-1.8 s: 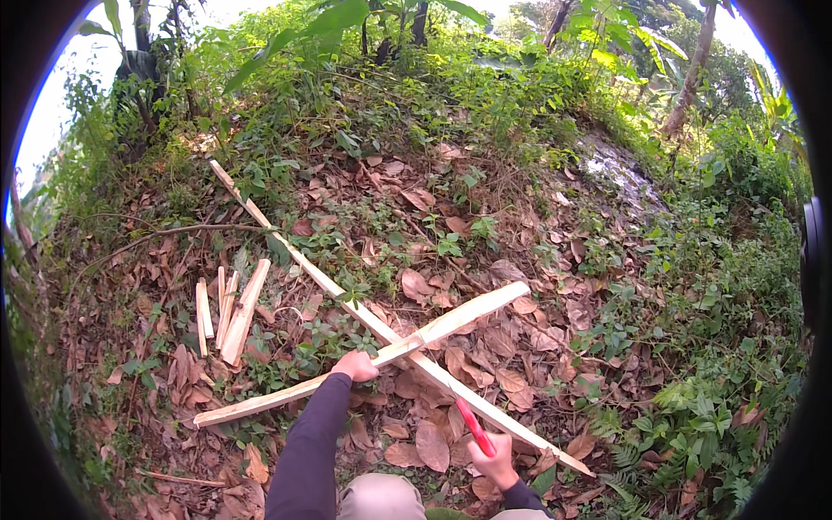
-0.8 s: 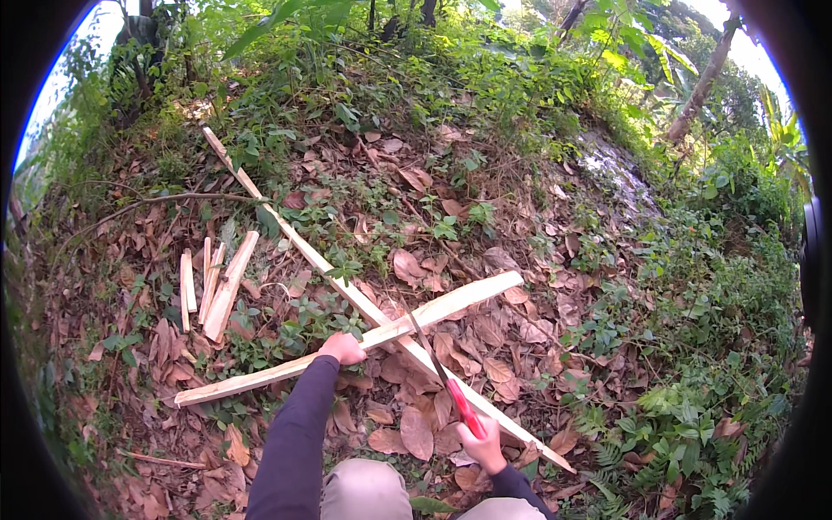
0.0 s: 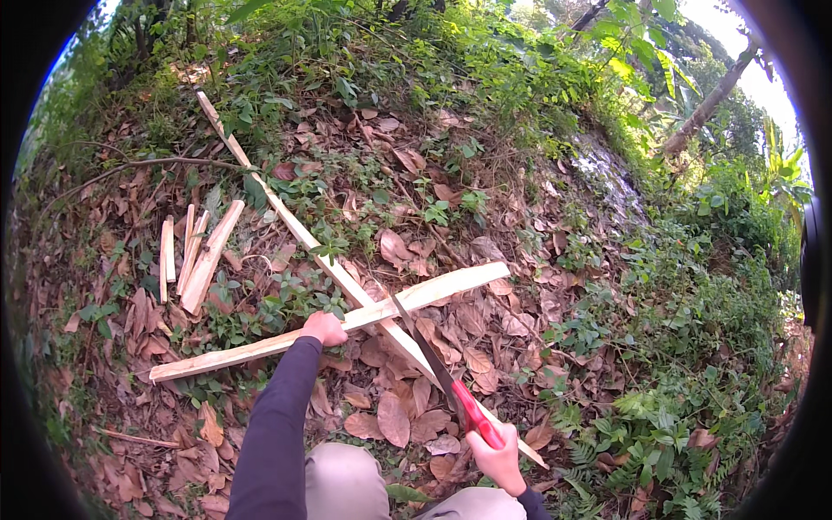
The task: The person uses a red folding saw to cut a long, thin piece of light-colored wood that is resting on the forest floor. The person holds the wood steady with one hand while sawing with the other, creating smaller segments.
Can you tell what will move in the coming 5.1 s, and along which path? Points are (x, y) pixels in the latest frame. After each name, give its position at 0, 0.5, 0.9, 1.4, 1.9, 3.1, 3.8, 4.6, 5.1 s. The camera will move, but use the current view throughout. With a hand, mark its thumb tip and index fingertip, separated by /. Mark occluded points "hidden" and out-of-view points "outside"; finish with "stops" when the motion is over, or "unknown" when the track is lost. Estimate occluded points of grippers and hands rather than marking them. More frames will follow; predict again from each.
red-handled hand saw: (451, 382) (409, 326) (408, 326) (447, 369) (459, 365) (434, 357) (421, 359) (458, 384) (445, 392)
right hand: (458, 421)/(466, 430) (431, 368)/(435, 376) (429, 365)/(437, 375) (462, 403)/(467, 413) (484, 393)/(489, 411) (456, 399)/(459, 410) (435, 406)/(442, 417) (483, 431)/(490, 442) (458, 436)/(465, 446)

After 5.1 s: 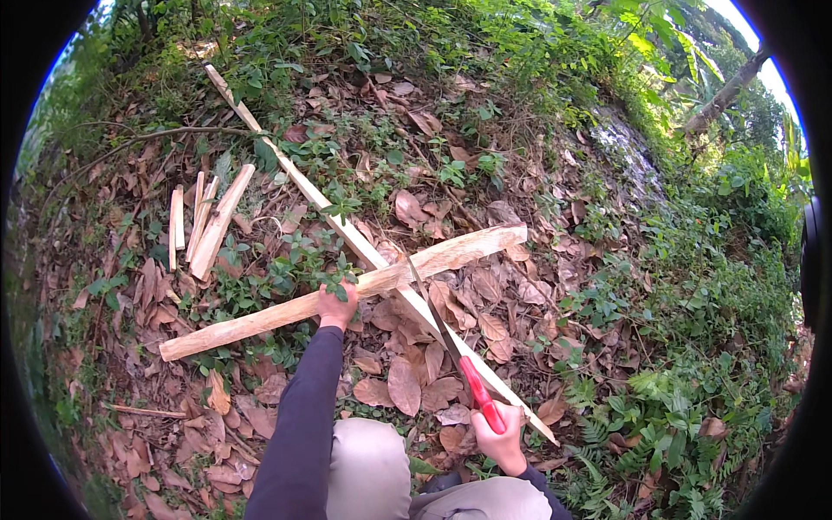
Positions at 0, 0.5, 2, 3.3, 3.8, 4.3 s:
red-handled hand saw: (459, 355) (442, 312) (442, 303) (451, 318) (445, 316) (435, 309)
wide light-colored wood plank: (348, 290) (350, 290) (347, 286) (338, 290) (333, 292) (323, 294)
right hand: (470, 403)/(478, 414) (453, 363)/(459, 376) (456, 356)/(464, 369) (461, 369)/(467, 367) (458, 366)/(462, 369) (458, 353)/(462, 350)

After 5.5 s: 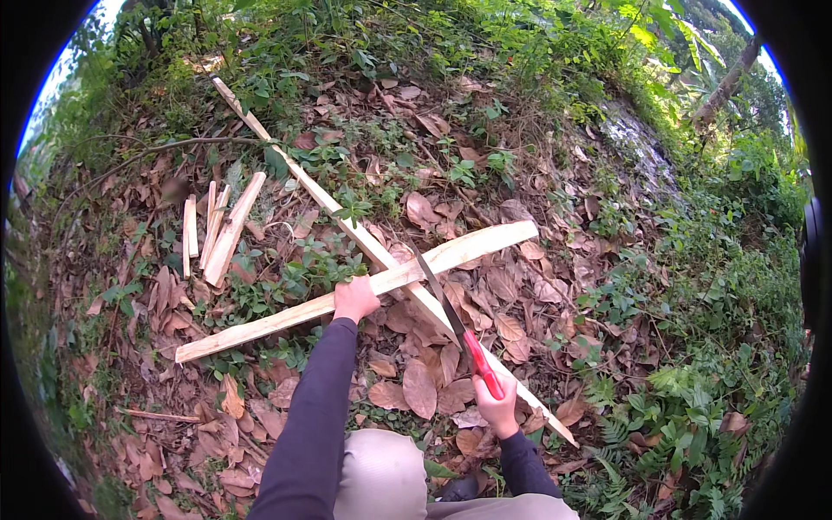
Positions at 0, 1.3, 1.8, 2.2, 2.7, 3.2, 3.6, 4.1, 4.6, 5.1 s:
red-handled hand saw: (464, 333) (467, 350) (478, 361) (471, 353) (489, 348) (473, 324) (482, 320) (481, 317) (471, 319) (464, 327)
right hand: (472, 377)/(477, 388) (493, 395)/(490, 414) (503, 399)/(495, 420) (503, 395)/(498, 415) (517, 409)/(517, 409) (497, 379)/(491, 389) (524, 379)/(506, 351) (530, 371)/(505, 343) (507, 362)/(499, 386) (476, 380)/(480, 391)

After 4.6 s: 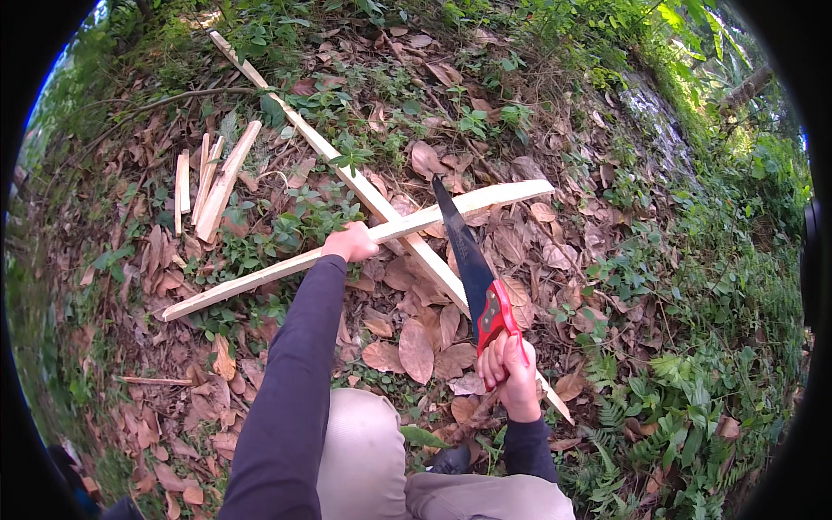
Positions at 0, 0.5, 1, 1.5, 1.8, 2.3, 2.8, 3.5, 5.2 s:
red-handled hand saw: (481, 283) (473, 291) (466, 295) (470, 309) (462, 297) (469, 292) (459, 281) (467, 298) (471, 283)
right hand: (516, 336)/(505, 361) (480, 350)/(484, 362) (476, 354)/(483, 366) (484, 367)/(489, 380) (478, 361)/(485, 374) (482, 348)/(488, 362) (479, 344)/(485, 356) (478, 349)/(483, 360) (489, 330)/(490, 339)

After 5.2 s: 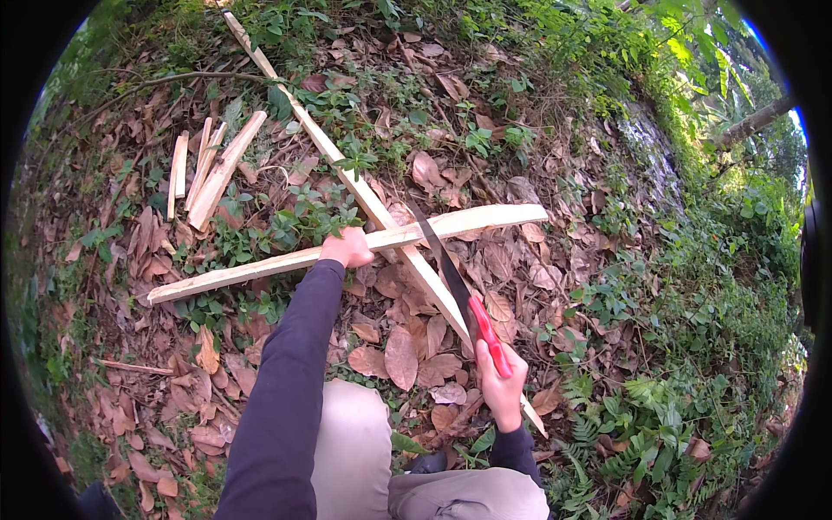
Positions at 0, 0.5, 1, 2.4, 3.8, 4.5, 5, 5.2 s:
red-handled hand saw: (465, 299) (462, 289) (466, 316) (471, 318) (467, 280) (490, 291) (461, 299) (463, 296)
wide light-colored wood plank: (348, 246) (351, 248) (353, 247) (356, 247) (360, 245) (355, 249) (363, 246) (368, 248)
right hand: (479, 346)/(479, 354) (492, 335)/(480, 351) (493, 353)/(483, 372) (493, 354)/(479, 361) (490, 323)/(480, 335) (515, 345)/(501, 367) (479, 339)/(468, 352) (479, 346)/(468, 359)

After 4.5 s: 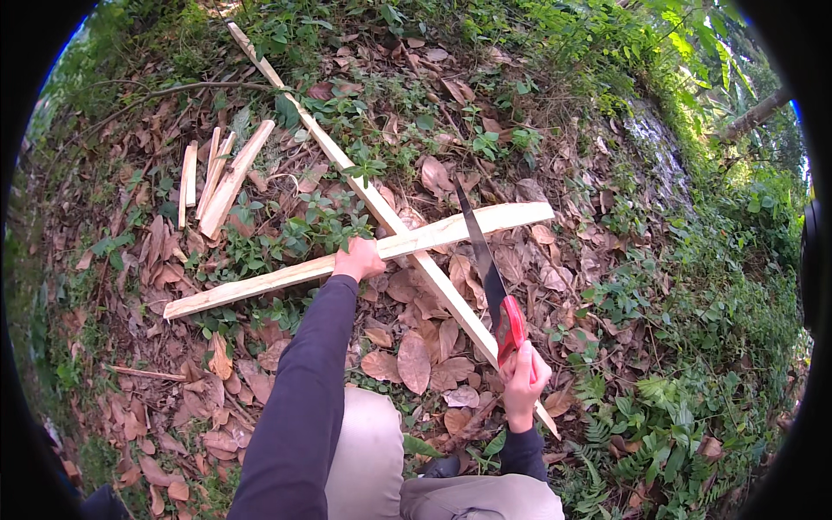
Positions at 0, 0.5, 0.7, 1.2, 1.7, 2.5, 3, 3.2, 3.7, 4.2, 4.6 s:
red-handled hand saw: (497, 291) (469, 300) (471, 297) (476, 300) (472, 332) (478, 323) (468, 298) (479, 314) (467, 291) (473, 340) (486, 350)
wide light-colored wood plank: (363, 255) (370, 252) (375, 253) (373, 255) (378, 259) (378, 260) (374, 261) (383, 260) (374, 262) stops
left hand: (379, 263)/(372, 250) (380, 260)/(378, 247) (385, 264)/(379, 247) (363, 269)/(355, 253) (383, 246)/(354, 260) (384, 248)/(357, 257) (381, 247)/(352, 255) (388, 250)/(358, 257) (384, 245)/(354, 254) (383, 247)/(353, 247) (387, 249)/(358, 248)
right hand: (524, 344)/(511, 367) (488, 340)/(478, 353) (488, 346)/(477, 360) (495, 338)/(486, 350) (485, 376)/(478, 392) (495, 371)/(483, 384) (489, 348)/(478, 362) (496, 361)/(484, 374) (489, 338)/(479, 353) (487, 375)/(476, 391) (508, 388)/(498, 402)

